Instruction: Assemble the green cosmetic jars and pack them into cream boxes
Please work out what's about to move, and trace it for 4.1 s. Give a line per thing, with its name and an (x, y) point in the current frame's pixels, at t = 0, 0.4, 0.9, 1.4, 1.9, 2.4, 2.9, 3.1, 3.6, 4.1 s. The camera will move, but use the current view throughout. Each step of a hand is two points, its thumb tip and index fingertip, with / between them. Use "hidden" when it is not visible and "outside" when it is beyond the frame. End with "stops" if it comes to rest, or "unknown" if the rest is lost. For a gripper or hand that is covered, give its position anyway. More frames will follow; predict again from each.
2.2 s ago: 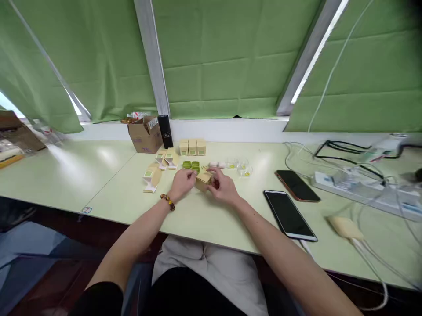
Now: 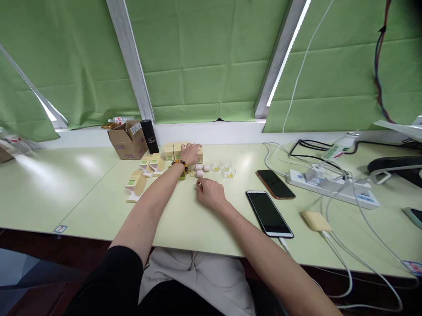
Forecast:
green jar base: (181, 175) (181, 175) (181, 175) (181, 175) (181, 175) (180, 175) (189, 175) (192, 175) (192, 177) (188, 176)
left hand: (199, 157)/(202, 149) (184, 181)/(189, 179) (185, 186)/(191, 185) (185, 186)/(191, 186) (168, 173)/(172, 173) (179, 179)/(181, 174) (187, 178)/(188, 179) (187, 175)/(187, 177) (186, 176)/(186, 169) (188, 179)/(189, 169)
right hand: (200, 187)/(198, 186) (206, 166)/(202, 162) (200, 158)/(199, 156) (199, 155)/(197, 151) (199, 181)/(197, 181) (193, 187)/(192, 185) (194, 182)/(195, 169) (190, 183)/(194, 169) (189, 182)/(192, 171) (193, 179)/(192, 171)

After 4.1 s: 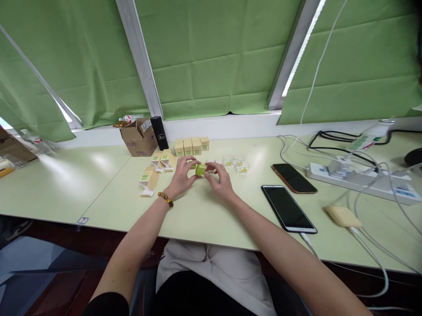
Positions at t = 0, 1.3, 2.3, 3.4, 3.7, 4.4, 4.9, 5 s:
green jar base: (200, 170) (192, 163) (201, 170) (202, 174) (203, 174) (201, 174) (200, 169) (201, 169)
left hand: (200, 174)/(201, 163) (190, 163)/(195, 162) (198, 171)/(204, 165) (200, 175)/(206, 167) (201, 177)/(207, 168) (201, 178)/(207, 170) (198, 172)/(201, 163) (200, 173)/(202, 163)
right hand: (205, 173)/(204, 165) (205, 172)/(203, 171) (207, 171)/(204, 170) (207, 174)/(203, 174) (207, 174)/(203, 175) (206, 174)/(202, 176) (203, 176)/(204, 162) (203, 176)/(202, 163)

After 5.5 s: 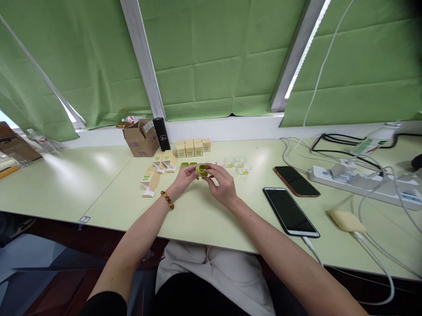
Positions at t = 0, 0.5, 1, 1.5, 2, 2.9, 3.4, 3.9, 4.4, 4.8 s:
right hand: (206, 176)/(202, 172) (206, 176)/(201, 171) (208, 173)/(209, 162) (205, 175)/(207, 166) (204, 174)/(207, 165) (205, 175)/(207, 163) (206, 176)/(202, 169) stops

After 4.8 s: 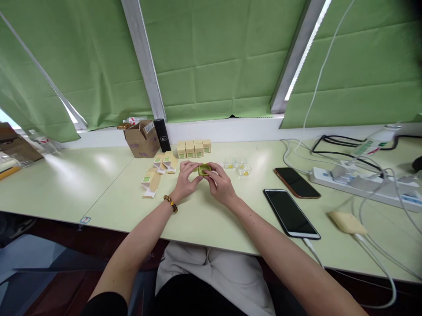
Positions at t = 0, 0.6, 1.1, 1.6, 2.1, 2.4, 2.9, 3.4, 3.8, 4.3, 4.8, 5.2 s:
green jar base: (204, 169) (202, 172) (206, 172) (202, 169) (198, 166) (198, 166) (193, 163) (195, 162) (198, 165) (203, 196) (204, 199) (201, 173)
white jar insert: hidden hidden hidden hidden (212, 171) (212, 170) (212, 164) (213, 167) (211, 166) (211, 168) (217, 167) (219, 165)
left hand: (204, 175)/(204, 166) (197, 168)/(199, 179) (206, 177)/(206, 167) (203, 173)/(200, 164) (200, 170)/(196, 162) (199, 169)/(195, 161) (194, 166)/(192, 157) (196, 165)/(194, 156) (200, 171)/(195, 159) (199, 171)/(199, 165) (199, 208)/(212, 195) (204, 181)/(201, 168)
right hand: (208, 176)/(200, 171) (204, 177)/(203, 166) (206, 177)/(204, 165) (210, 174)/(208, 165) (217, 173)/(213, 166) (215, 172)/(211, 169) (218, 161)/(211, 166) (213, 168)/(213, 161) (208, 167)/(210, 161) (207, 167)/(210, 165) (215, 164)/(217, 164) (217, 165)/(217, 162)

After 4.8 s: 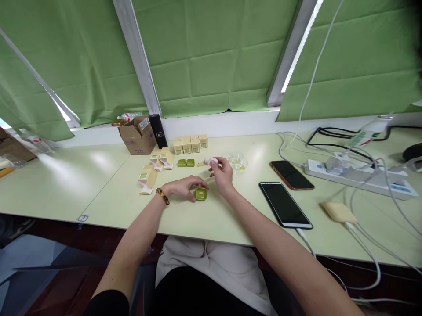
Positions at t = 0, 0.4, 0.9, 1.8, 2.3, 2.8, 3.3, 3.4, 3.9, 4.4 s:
green jar base: (201, 194) (197, 168) (195, 166) (195, 164) (197, 167) (198, 168) (195, 163) (193, 161) (198, 171) (196, 169)
white jar insert: (213, 162) (215, 160) (204, 172) (204, 164) (204, 167) (204, 166) (201, 163) (199, 162) (199, 168) (199, 168)
left hand: (196, 203)/(208, 190) (200, 176)/(197, 163) (199, 171)/(194, 161) (201, 170)/(195, 159) (204, 172)/(199, 161) (206, 174)/(199, 163) (202, 169)/(196, 159) (199, 166)/(196, 158) (197, 166)/(203, 164) (201, 167)/(203, 163)
right hand: (211, 159)/(213, 159) (212, 160)/(213, 156) (201, 172)/(201, 167) (200, 165)/(204, 161) (202, 164)/(201, 164) (202, 163)/(200, 165) (204, 161)/(197, 166) (204, 162)/(198, 165) (201, 170)/(197, 163) (201, 171)/(195, 164)

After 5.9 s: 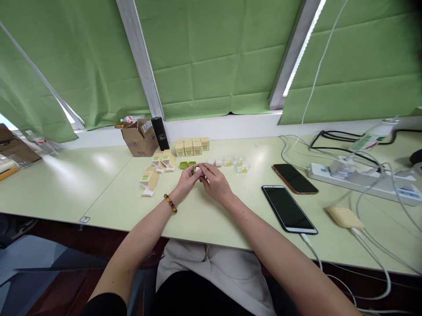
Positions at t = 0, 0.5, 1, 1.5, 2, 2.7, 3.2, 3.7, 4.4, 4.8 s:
green jar base: (196, 170) (200, 174) (208, 166) (198, 169) (192, 164) (188, 161) (188, 162) (191, 162) (194, 162) (197, 164)
white jar insert: (198, 169) (200, 168) (206, 162) hidden hidden hidden hidden (196, 163) (199, 166) (201, 168)
clear jar lid: (242, 168) (242, 168) (242, 168) (242, 168) (240, 168) (213, 174) (211, 168) (207, 171) stops
left hand: (203, 170)/(205, 167) (196, 164)/(206, 170) (202, 175)/(199, 158) (200, 173)/(201, 163) (198, 167)/(191, 161) (192, 164)/(188, 161) (192, 165)/(187, 161) (191, 163)/(193, 160) (194, 166)/(197, 159) (196, 168)/(198, 159)
right hand: (202, 174)/(195, 163) (201, 175)/(201, 166) (207, 167)/(209, 159) (202, 169)/(205, 162) (237, 173)/(240, 170) (217, 165)/(219, 169) (215, 167)/(214, 159) (204, 175)/(202, 162) (196, 175)/(201, 165) (196, 174)/(203, 165)

